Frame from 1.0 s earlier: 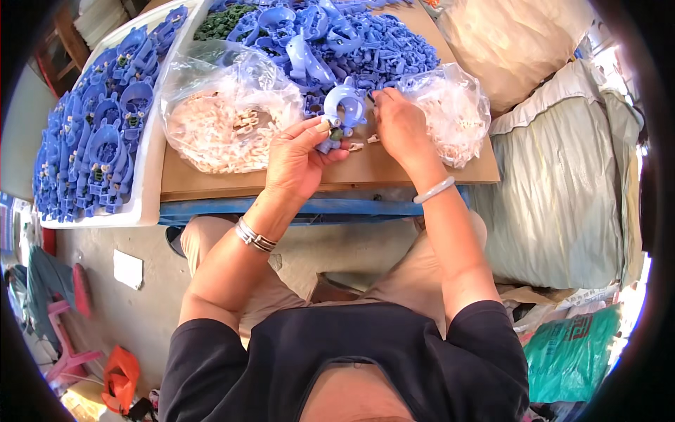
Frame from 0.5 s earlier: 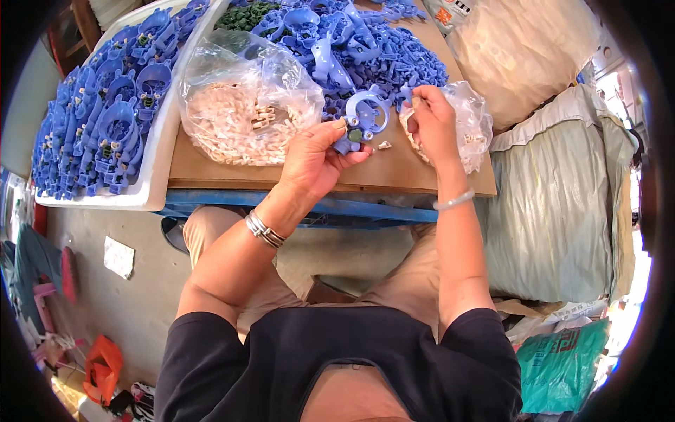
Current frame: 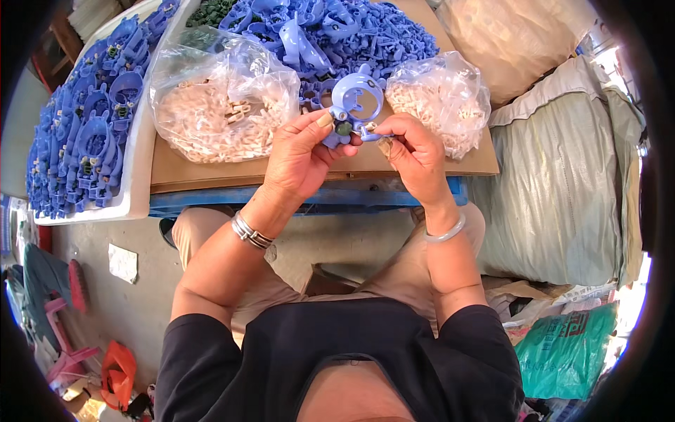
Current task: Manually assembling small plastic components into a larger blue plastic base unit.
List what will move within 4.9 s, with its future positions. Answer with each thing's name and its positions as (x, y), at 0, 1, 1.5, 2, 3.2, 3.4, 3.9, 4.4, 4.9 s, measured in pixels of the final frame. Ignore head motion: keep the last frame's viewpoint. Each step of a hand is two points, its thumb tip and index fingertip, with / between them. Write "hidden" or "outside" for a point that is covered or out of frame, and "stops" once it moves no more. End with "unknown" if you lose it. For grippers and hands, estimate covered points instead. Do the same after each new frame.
blue plastic ring-shaped base unit: (352, 107) (359, 115) (307, 82) (314, 84) (356, 115) (369, 133) stops
small blue plastic lever piece: (368, 134) (371, 135) (326, 90) (332, 91) (370, 135) (375, 157) (377, 166) (375, 163) (373, 160)
small blue plastic lever piece: hidden hidden hidden hidden (401, 140) (393, 143) (373, 153) (375, 147) (375, 145)
left hand: (328, 119)/(345, 113) (339, 127)/(349, 117) (281, 96)/(299, 91) (286, 99)/(300, 95) (326, 116)/(345, 119) (345, 131)/(358, 134) (349, 134)/(362, 135) stops
right hand: (383, 139)/(380, 133) (382, 136)/(377, 125) (384, 83)/(379, 69) (378, 79)/(377, 74) (413, 138)/(407, 132) (396, 151)/(391, 147) (390, 150)/(386, 148) (389, 147)/(384, 137) (387, 147)/(387, 135)

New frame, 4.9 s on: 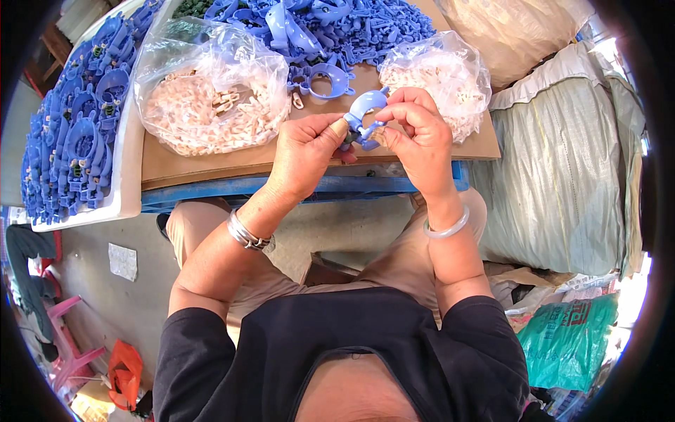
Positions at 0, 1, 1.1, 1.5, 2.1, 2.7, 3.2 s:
blue plastic ring-shaped base unit: (364, 114) (354, 116) (354, 117) (357, 120) (359, 125) (354, 126) (353, 118)
small blue plastic lever piece: (370, 129) (358, 132) (360, 131) (371, 130) (387, 129) hidden hidden
left hand: (345, 121)/(355, 120) (337, 114)/(346, 126) stops
right hand: (383, 130)/(382, 117) (372, 127)/(366, 121) (370, 131)/(364, 125) (369, 140)/(361, 132) (383, 136)/(386, 118) (377, 136)/(369, 126) (370, 138)/(361, 125)

